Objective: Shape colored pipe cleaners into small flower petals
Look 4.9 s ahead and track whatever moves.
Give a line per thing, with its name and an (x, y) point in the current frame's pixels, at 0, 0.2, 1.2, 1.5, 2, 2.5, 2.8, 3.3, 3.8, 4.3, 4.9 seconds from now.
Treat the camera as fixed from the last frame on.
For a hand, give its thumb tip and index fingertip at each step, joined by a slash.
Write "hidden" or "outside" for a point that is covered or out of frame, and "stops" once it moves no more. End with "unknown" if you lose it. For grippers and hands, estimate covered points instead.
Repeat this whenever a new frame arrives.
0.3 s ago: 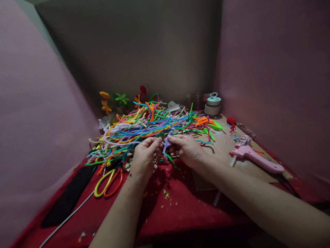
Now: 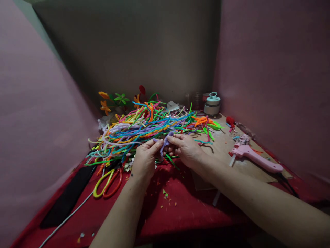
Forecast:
small folded lavender pipe cleaner petal: (166, 143) (167, 143) (169, 143) (167, 140) (169, 139) (170, 137) (171, 138) (174, 136) (170, 140) (172, 138) (168, 139)
left hand: (165, 141)/(166, 144) (166, 141)/(167, 145) (172, 146)/(168, 149) (167, 144)/(166, 146) (166, 143)/(164, 143) (169, 147)/(165, 145) (171, 148)/(166, 153) (168, 144)/(164, 145) (165, 144)/(164, 146) (169, 149)/(170, 152) (166, 149)/(166, 154)
right hand: (167, 138)/(167, 142) (166, 139)/(168, 144) (170, 135)/(172, 140) (167, 138)/(166, 142) (165, 141)/(168, 143) (165, 142)/(168, 145) (167, 142)/(170, 145) (169, 139)/(172, 142) (167, 146)/(168, 147) (167, 146)/(171, 147) (164, 144)/(165, 147)

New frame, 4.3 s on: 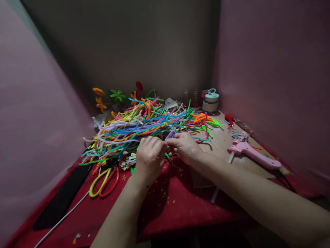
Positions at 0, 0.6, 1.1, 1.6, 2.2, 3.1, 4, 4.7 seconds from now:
left hand: (167, 147)/(167, 150) (164, 147)/(163, 152) (163, 146)/(164, 149) (159, 141)/(166, 151) (167, 145)/(167, 145) (165, 149)/(166, 151) (174, 145)/(176, 151) (170, 146)/(171, 152)
right hand: (164, 143)/(169, 145) (161, 142)/(162, 145) (164, 141)/(170, 144) (161, 140)/(164, 143) (166, 140)/(169, 142) (166, 138)/(168, 140) (169, 132)/(174, 133) (165, 136)/(170, 142)

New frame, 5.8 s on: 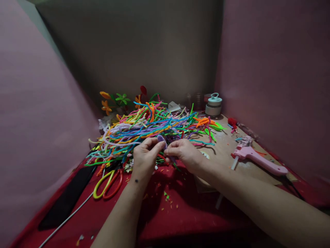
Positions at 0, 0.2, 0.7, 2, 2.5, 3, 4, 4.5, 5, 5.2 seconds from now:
small folded lavender pipe cleaner petal: (162, 141) (160, 143) (160, 141) (217, 124) (215, 126) stops
long lavender pipe cleaner: hidden hidden hidden hidden hidden hidden (145, 126) (158, 140) (157, 126) (156, 127)
left hand: (165, 143)/(164, 145) (159, 141)/(159, 142) (156, 137)/(158, 140) (216, 124)/(216, 126) (183, 125)/(183, 126) (132, 131)/(131, 129) (141, 128)/(143, 128) (153, 141)/(157, 140) (137, 134)/(139, 129) (143, 136)/(144, 125)

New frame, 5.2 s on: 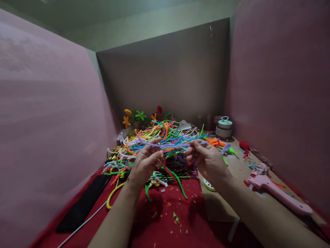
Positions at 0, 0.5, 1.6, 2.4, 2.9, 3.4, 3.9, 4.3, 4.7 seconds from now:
long lavender pipe cleaner: (173, 146) (168, 147) (174, 164) (179, 169) (184, 174) (174, 169) (174, 162) (172, 167) (171, 164)
left hand: (161, 152)/(161, 143) (140, 144)/(145, 144) (142, 146)/(147, 144) (190, 171)/(191, 168) (183, 162)/(180, 166) (176, 160)/(174, 160) (178, 159)/(179, 157) (175, 157)/(177, 157) (163, 151)/(164, 155)
right hand: (195, 142)/(192, 145) (196, 141)/(191, 144) (190, 147)/(184, 147) unknown

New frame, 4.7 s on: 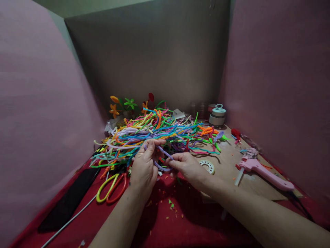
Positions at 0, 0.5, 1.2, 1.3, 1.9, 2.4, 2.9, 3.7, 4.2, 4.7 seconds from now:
long lavender pipe cleaner: (165, 153) (165, 156) (168, 179) (170, 188) (172, 188) (176, 202) (176, 203) (177, 202) (174, 190) (178, 183)
scissors with yellow and red handles: (114, 183) (114, 183) (114, 183) (114, 183) (110, 193) (117, 197) (150, 188) (158, 189) (131, 182) (132, 180)
left hand: (156, 139)/(158, 144) (172, 147)/(176, 148) (126, 150)/(128, 149) (126, 173)/(122, 177) (103, 199)/(103, 200) (129, 209)/(128, 186) (144, 194)/(151, 175) (156, 193)/(165, 173) (146, 184)/(145, 170) (150, 177)/(139, 164)
right hand: (166, 164)/(166, 169) (171, 151)/(168, 155) (176, 149)/(169, 150) (175, 150)/(169, 152) (172, 154)/(173, 155) (169, 161)/(171, 163) (171, 163)/(171, 164) (169, 165)/(172, 166) (173, 155)/(174, 156) (175, 150)/(174, 150)

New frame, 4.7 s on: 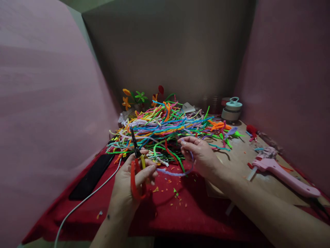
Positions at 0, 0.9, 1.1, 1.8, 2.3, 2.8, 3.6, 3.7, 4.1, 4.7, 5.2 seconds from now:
long lavender pipe cleaner: (183, 174) (174, 149) (171, 151) (172, 152) (171, 153) (185, 140) (180, 155) (178, 151) (176, 149) (179, 134) (174, 141)
scissors with yellow and red handles: (138, 165) (148, 180) (154, 180) (156, 177) (155, 177) (118, 184) (120, 171) stops
left hand: (156, 165)/(147, 153) (154, 185)/(159, 164) (157, 186)/(163, 162) (160, 182)/(165, 164) (158, 181)/(163, 166) (120, 182)/(115, 186) (180, 149)/(182, 153) (169, 142)/(172, 145) (157, 131)/(158, 131) (182, 137)/(184, 134) (165, 129)/(166, 133)
right hand: (181, 143)/(180, 142) (175, 151)/(172, 151) (173, 153)/(170, 153) (172, 155)/(168, 153) (171, 156)/(168, 156) (181, 144)/(173, 147) (199, 127)/(195, 135) (197, 126)/(195, 133) (192, 130)/(192, 136) (185, 138)/(183, 144) (176, 147)/(174, 149)

